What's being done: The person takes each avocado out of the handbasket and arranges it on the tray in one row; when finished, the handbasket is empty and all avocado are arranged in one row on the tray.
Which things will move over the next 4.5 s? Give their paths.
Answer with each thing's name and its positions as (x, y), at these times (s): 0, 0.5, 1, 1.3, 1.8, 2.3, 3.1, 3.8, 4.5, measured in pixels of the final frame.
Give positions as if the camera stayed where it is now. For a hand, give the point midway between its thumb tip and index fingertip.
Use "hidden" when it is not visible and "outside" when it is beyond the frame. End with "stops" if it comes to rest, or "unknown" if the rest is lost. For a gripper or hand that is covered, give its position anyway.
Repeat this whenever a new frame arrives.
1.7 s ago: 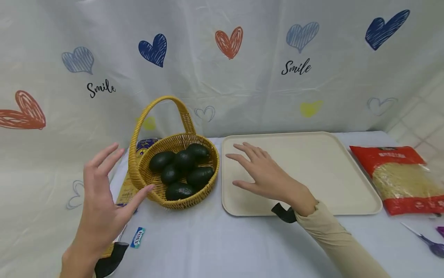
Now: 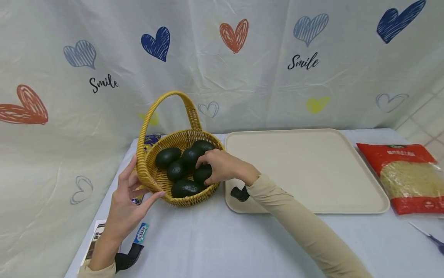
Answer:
dark green avocado: (203, 174) (205, 169) (201, 173) (198, 176) (197, 176) (229, 142) (239, 160) (234, 160) (236, 158)
right hand: (206, 177) (206, 170) (202, 172) (199, 180) (198, 178) (232, 137) (242, 150) (237, 154) (196, 159)

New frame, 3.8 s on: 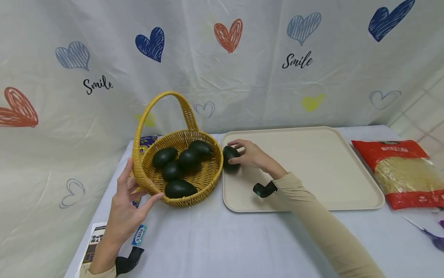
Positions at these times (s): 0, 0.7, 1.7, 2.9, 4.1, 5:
dark green avocado: (189, 160) (191, 158) (197, 174) (203, 153) (257, 158) (252, 160)
right hand: (234, 153) (193, 159) (194, 174) (203, 154) (258, 153) (256, 151)

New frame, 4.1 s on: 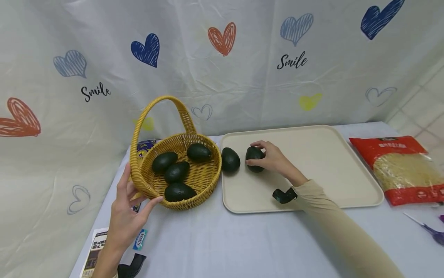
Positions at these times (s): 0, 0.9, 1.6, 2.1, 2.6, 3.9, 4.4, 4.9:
dark green avocado: (180, 193) (180, 193) (180, 193) (180, 193) (176, 191) (236, 153) (285, 166) (277, 163)
right hand: (255, 154) (254, 152) (253, 151) (209, 164) (178, 192) (238, 154) (284, 165) (282, 157)

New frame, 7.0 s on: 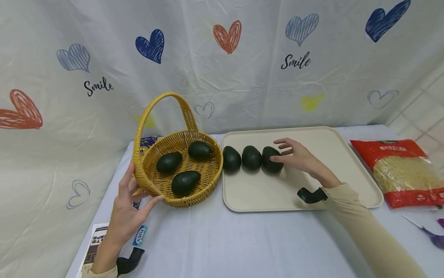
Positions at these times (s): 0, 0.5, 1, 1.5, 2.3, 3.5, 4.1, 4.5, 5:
dark green avocado: (185, 182) (185, 182) (183, 183) (183, 183) (187, 166) (293, 157) stops
right hand: (278, 150) (215, 159) (186, 185) (186, 185) (188, 170) (296, 148) (300, 145) (274, 136) (212, 145)

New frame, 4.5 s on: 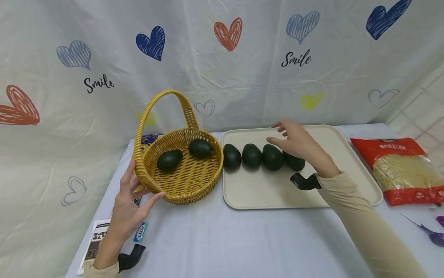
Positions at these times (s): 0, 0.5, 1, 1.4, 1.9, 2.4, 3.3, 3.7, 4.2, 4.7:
dark green avocado: (201, 148) (201, 148) (198, 149) (197, 153) (192, 159) (188, 165) (205, 155) (293, 132) (326, 152) (318, 157)
right hand: (275, 134) (213, 143) (199, 154) (197, 156) (192, 160) (188, 168) (205, 158) (294, 132) (329, 145) (326, 149)

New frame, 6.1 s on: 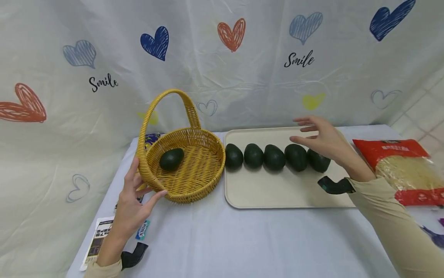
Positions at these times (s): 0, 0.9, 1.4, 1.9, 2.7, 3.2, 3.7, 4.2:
dark green avocado: (171, 159) (171, 159) (169, 161) (168, 165) (226, 137) (332, 137) (354, 151) (349, 159)
right hand: (297, 129) (168, 150) (171, 161) (170, 167) (226, 139) (334, 137) (357, 148) (354, 154)

